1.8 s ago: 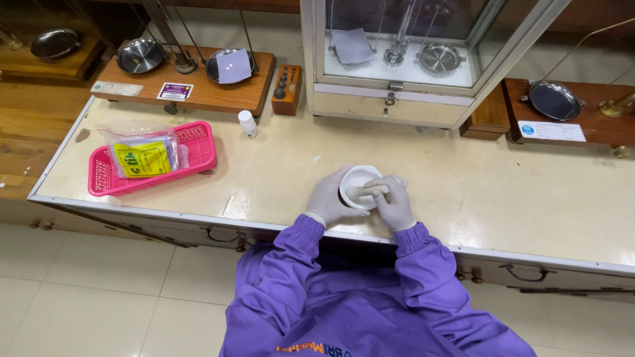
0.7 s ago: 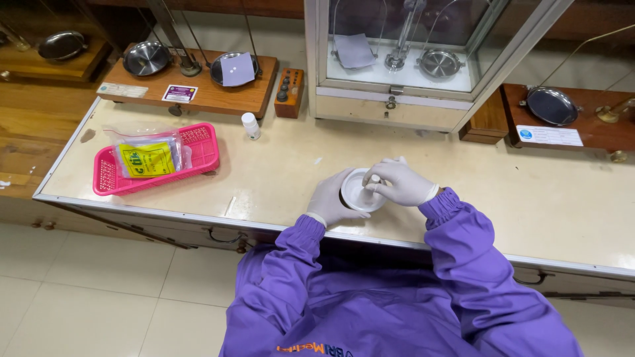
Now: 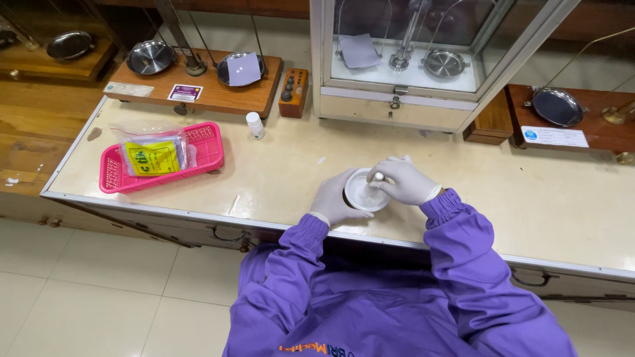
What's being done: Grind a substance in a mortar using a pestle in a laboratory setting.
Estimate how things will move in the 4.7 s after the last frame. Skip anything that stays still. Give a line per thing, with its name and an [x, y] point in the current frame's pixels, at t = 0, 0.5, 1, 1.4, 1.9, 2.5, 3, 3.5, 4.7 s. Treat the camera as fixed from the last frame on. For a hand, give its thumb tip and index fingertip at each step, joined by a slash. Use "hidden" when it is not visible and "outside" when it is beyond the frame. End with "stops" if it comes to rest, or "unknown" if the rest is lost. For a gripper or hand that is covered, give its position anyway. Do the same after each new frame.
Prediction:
right hand: [370, 188]/[371, 182] [373, 193]/[374, 187] [373, 188]/[374, 183] [378, 184]/[378, 178] [374, 184]/[373, 178] [382, 185]/[383, 177] [379, 182]/[384, 178] [376, 179]/[385, 183] [376, 187]/[377, 182]

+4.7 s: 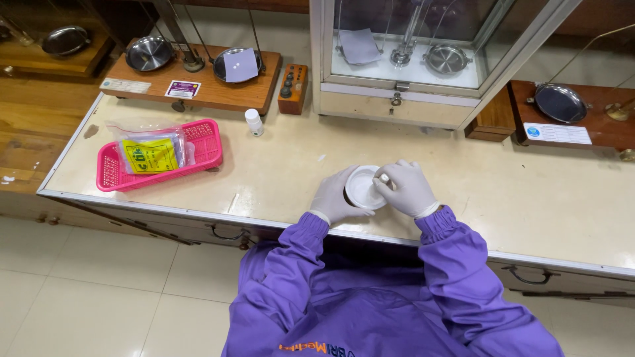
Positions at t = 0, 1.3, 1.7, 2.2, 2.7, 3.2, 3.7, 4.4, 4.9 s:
right hand: [376, 183]/[377, 179] [374, 179]/[373, 174] [379, 175]/[383, 171] [381, 181]/[383, 178] [387, 176]/[387, 171] [387, 174]/[388, 169] [385, 179]/[386, 174] [383, 179]/[383, 173] [378, 177]/[380, 173]

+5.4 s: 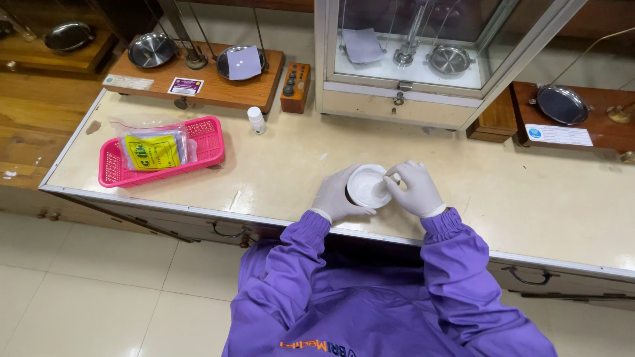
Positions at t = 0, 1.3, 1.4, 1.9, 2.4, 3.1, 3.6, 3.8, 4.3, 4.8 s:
white ceramic pestle: [385, 184] [378, 175] [375, 175] [369, 180] [381, 186] [381, 189] [374, 189] [380, 183] [376, 182] [373, 188]
right hand: [384, 178]/[387, 176] [381, 170]/[383, 164] [376, 170]/[377, 165] [367, 176]/[367, 178] [377, 182]/[379, 180] [376, 186]/[379, 183] [369, 186]/[370, 184] [377, 180]/[379, 178] [374, 180]/[375, 177] [367, 185]/[367, 183]

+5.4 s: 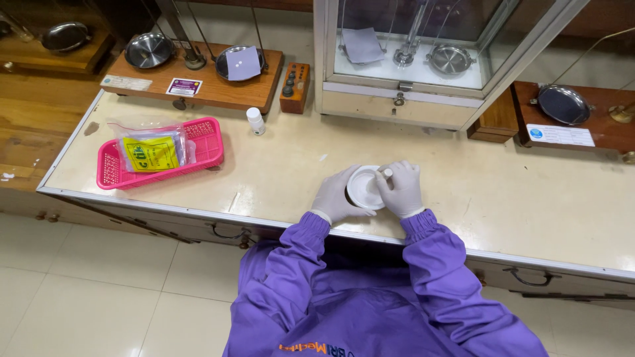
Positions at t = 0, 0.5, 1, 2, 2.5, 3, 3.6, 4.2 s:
white ceramic pestle: [379, 180] [386, 179] [389, 183] [373, 189] [374, 183] [382, 190] [387, 193] [390, 183]
right hand: [377, 173]/[379, 173] [387, 174]/[385, 176] [389, 174]/[388, 177] [372, 188]/[369, 188] [372, 183]/[370, 180] [380, 183]/[380, 184] [382, 181]/[384, 186] [388, 177]/[388, 178]

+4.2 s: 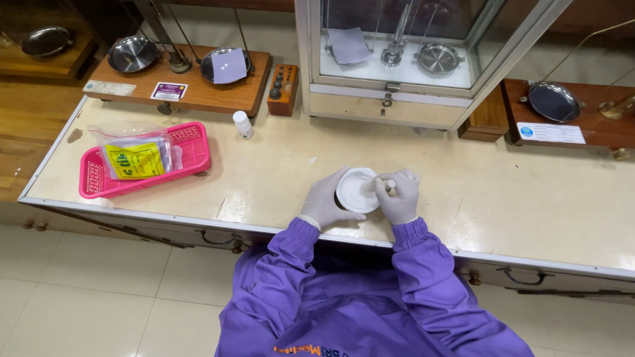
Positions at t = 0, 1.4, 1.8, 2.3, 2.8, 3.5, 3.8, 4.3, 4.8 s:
white ceramic pestle: [378, 185] [375, 192] [364, 189] [370, 182] [377, 184] [362, 191] [373, 182] [362, 186] [366, 193]
right hand: [376, 179]/[377, 181] [375, 181]/[375, 185] [359, 188]/[359, 186] [371, 179]/[370, 182] [378, 176]/[378, 179] [361, 191]/[358, 187] [373, 178]/[374, 178] [361, 185]/[361, 181] [363, 188]/[363, 189]

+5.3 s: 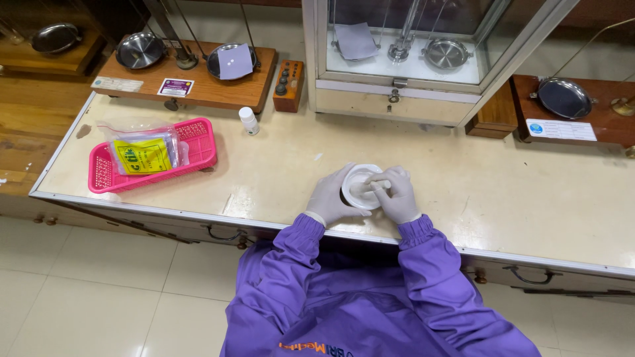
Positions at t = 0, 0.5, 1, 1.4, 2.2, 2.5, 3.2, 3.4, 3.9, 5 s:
white ceramic pestle: [370, 186] [379, 187] [383, 184] [379, 188] [379, 179] [372, 191] [370, 183] [380, 181] [373, 191] [383, 182]
right hand: [371, 183]/[370, 184] [380, 176]/[381, 179] [385, 173]/[384, 177] [379, 178]/[378, 182] [380, 173]/[382, 175] [369, 186]/[368, 188] [366, 183]/[368, 179] [381, 175]/[382, 176] [372, 183]/[373, 184] [385, 174]/[385, 178]

